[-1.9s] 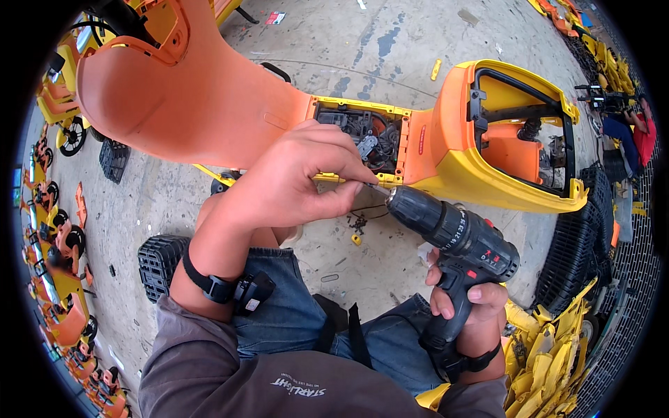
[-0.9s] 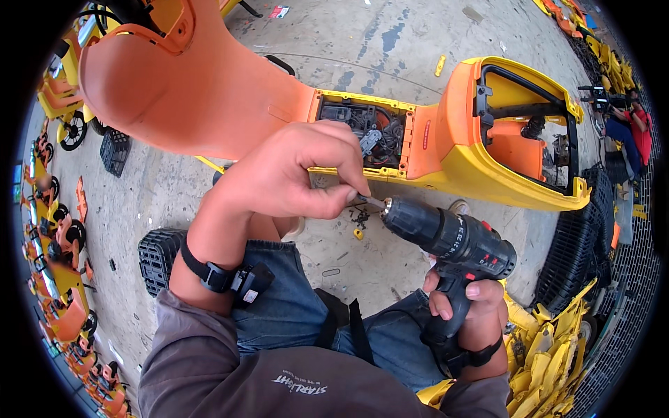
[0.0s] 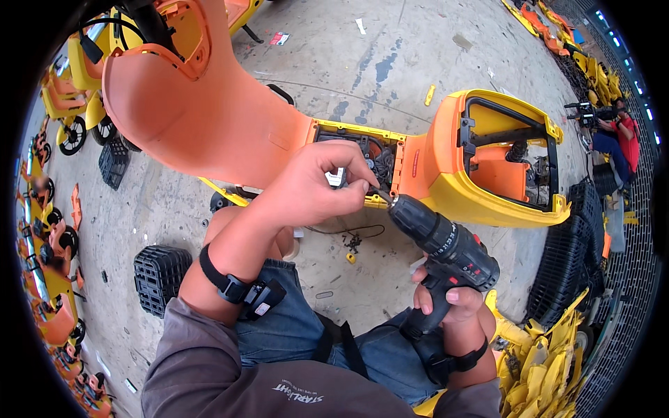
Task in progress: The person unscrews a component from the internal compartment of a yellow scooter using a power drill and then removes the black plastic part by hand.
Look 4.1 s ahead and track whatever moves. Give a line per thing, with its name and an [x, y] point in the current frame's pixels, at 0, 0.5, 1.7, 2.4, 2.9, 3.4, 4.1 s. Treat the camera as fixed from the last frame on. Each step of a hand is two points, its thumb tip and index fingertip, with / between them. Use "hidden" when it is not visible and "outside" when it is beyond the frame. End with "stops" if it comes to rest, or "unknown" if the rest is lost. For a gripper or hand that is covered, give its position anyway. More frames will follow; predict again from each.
left hand: [359, 188]/[367, 189] [356, 184]/[362, 183] [348, 170]/[355, 172] [375, 193]/[385, 185] [366, 196]/[374, 191] [358, 205]/[361, 200] [359, 196]/[358, 190]
right hand: [454, 297]/[428, 249] [450, 294]/[427, 247] [436, 290]/[433, 248] [451, 297]/[438, 249] [452, 299]/[437, 253] [456, 307]/[434, 258] [452, 307]/[431, 260]

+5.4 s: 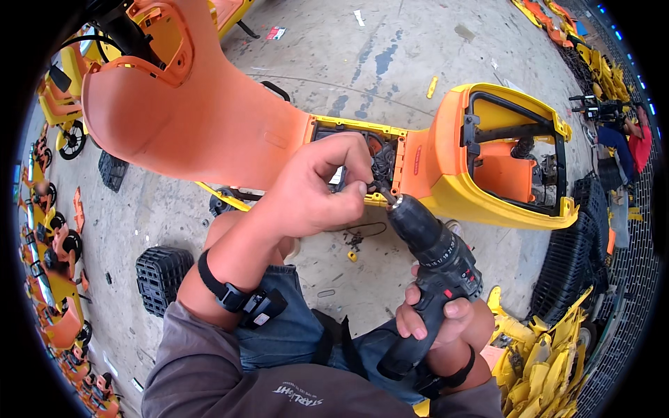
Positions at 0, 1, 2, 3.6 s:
black cordless power drill: [439, 261] [435, 244] [430, 255] [456, 277]
left hand: [364, 191]/[356, 188] [377, 178]/[385, 167] [351, 193]/[363, 185] [364, 175]/[374, 146]
right hand: [460, 311]/[415, 265] [450, 289]/[413, 249] [457, 301]/[406, 267] [438, 326]/[431, 277]

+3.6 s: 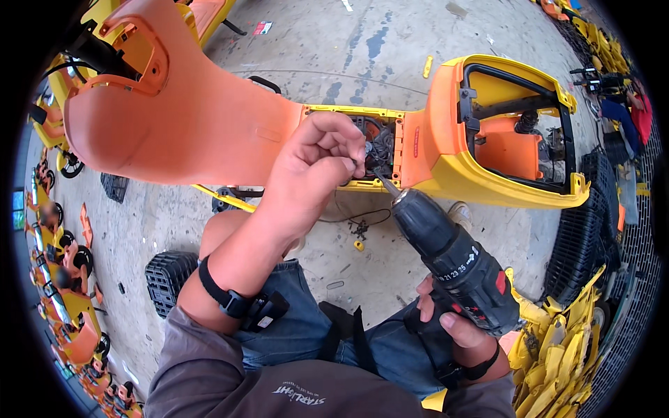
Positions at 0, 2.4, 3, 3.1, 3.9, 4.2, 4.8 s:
black cordless power drill: [460, 266] [461, 245] [452, 250] [460, 251] [447, 272] stops
black oblong plastic lamp housing: hidden [349, 97] [304, 137] [296, 136] [354, 141] stops
left hand: [348, 163]/[355, 130] [367, 136]/[366, 121] [260, 124]/[326, 142] [258, 123]/[326, 139] [310, 125]/[371, 145] [305, 123]/[367, 140] [305, 122]/[363, 134]
right hand: [443, 321]/[434, 267] [451, 291]/[441, 230] [444, 318]/[417, 234] [447, 322]/[425, 238] [418, 332]/[416, 288] [413, 324]/[416, 290] [414, 319]/[414, 298]

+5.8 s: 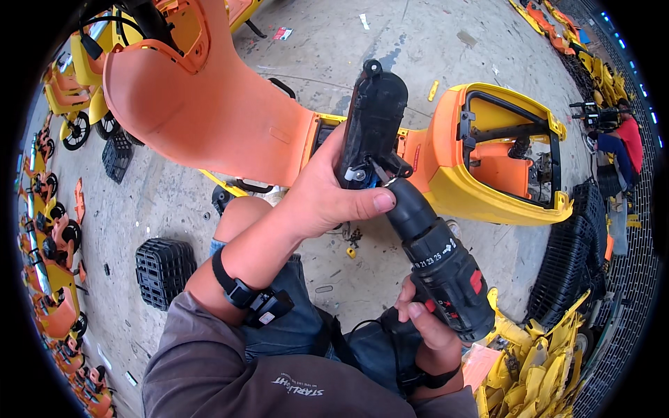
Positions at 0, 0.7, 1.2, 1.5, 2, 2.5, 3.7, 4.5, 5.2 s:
black cordless power drill: [440, 263] [439, 264] [438, 264] [437, 264] [436, 264] [437, 263] [445, 263] [446, 274] [455, 271]
black oblong plastic lamp housing: [372, 136] [373, 139] [372, 141] [370, 139] [370, 139] [371, 139] [376, 140] [370, 142] [369, 152]
left hand: [398, 199]/[385, 124] [399, 202]/[382, 123] [399, 198]/[380, 123] [398, 195]/[379, 121] [398, 193]/[376, 119] [399, 195]/[378, 120] [404, 221]/[382, 115] [346, 124]/[382, 131] [334, 116]/[389, 143]
right hand: [408, 308]/[406, 290] [409, 308]/[410, 289] [408, 306]/[413, 289] [407, 306]/[411, 290] [407, 305]/[413, 284] [405, 306]/[410, 288] [416, 303]/[423, 281] [416, 310]/[419, 286] [421, 311]/[428, 266]

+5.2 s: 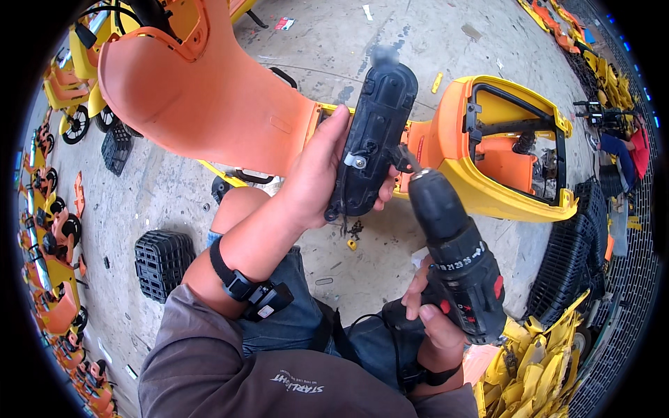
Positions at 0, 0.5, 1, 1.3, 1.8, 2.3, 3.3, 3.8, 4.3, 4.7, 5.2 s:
black cordless power drill: [460, 266] [462, 260] [446, 260] [449, 260] [456, 256] [456, 260] [449, 261] stops
black oblong plastic lamp housing: [373, 141] [373, 129] [374, 126] [376, 124] [388, 122] [390, 126] [385, 134] stops
left hand: [337, 103]/[394, 133] [339, 111]/[386, 115] [346, 113]/[378, 104] [351, 118]/[377, 98] [367, 139]/[381, 95] [369, 143]/[387, 102] [362, 120]/[393, 115] stops
right hand: [424, 307]/[432, 261] [425, 304]/[433, 257] [411, 307]/[420, 261] [411, 307]/[422, 262] [427, 302]/[432, 263] [424, 308]/[431, 259] [421, 302]/[425, 272] [421, 300]/[428, 264] [420, 301]/[435, 251] [419, 303]/[429, 255] [421, 297]/[428, 283]

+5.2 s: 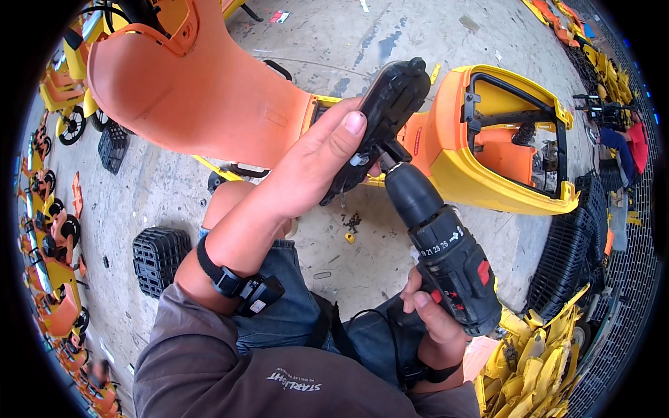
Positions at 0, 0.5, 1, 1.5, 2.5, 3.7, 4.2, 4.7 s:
black cordless power drill: [446, 252] [444, 253] [429, 254] [421, 248] [427, 245] [432, 251] [465, 252] [447, 263]
black oblong plastic lamp housing: [379, 125] [377, 124] [374, 120] [369, 120] [372, 121] [370, 149] [372, 141] [374, 130]
left hand: [359, 111]/[388, 108] [352, 102]/[386, 111] [351, 102]/[384, 112] [354, 106]/[376, 107] [352, 102]/[379, 123] [364, 120]/[378, 158] [349, 103]/[383, 141] [347, 104]/[388, 140]
right hand: [419, 293]/[427, 278] [410, 297]/[417, 273] [407, 286]/[418, 266] [400, 285]/[419, 234] [399, 290]/[412, 251] [412, 284]/[421, 260] [431, 300]/[431, 261] [415, 294]/[427, 263]

